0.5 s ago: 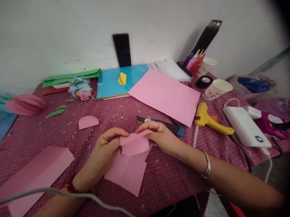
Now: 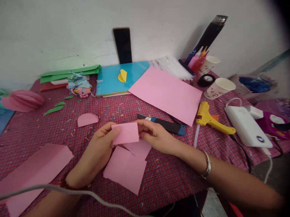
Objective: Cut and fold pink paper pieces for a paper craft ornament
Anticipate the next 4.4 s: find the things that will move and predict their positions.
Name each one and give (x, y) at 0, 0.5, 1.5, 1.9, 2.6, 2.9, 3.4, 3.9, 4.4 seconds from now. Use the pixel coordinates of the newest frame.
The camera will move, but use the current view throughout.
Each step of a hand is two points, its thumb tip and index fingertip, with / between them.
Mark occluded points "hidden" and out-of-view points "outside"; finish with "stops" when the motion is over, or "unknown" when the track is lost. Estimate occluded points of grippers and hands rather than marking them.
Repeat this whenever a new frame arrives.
small pink paper piece: (125, 133) (117, 127) (115, 130) (114, 132) (114, 132) (114, 132) (124, 135) (126, 137) (129, 140)
small pink paper piece: (140, 148) (139, 140) (133, 139) (137, 142) (132, 134) (144, 121) (145, 119) (136, 141) (134, 127)
creased pink paper square: hidden (139, 143) (116, 180) (130, 164) stops
left hand: (123, 127)/(120, 131) (110, 132)/(118, 131) (124, 141)/(129, 131) (129, 151)/(137, 146) (127, 142)/(125, 131) (107, 129)/(107, 119) (119, 137)/(116, 130) unknown
right hand: (142, 136)/(132, 125) (141, 127)/(140, 127) (138, 134)/(136, 132) (140, 134)/(141, 136) (136, 142)/(136, 142) (142, 130)/(143, 130) (146, 123)/(148, 127) (140, 145)/(132, 139) (137, 131)/(136, 132)

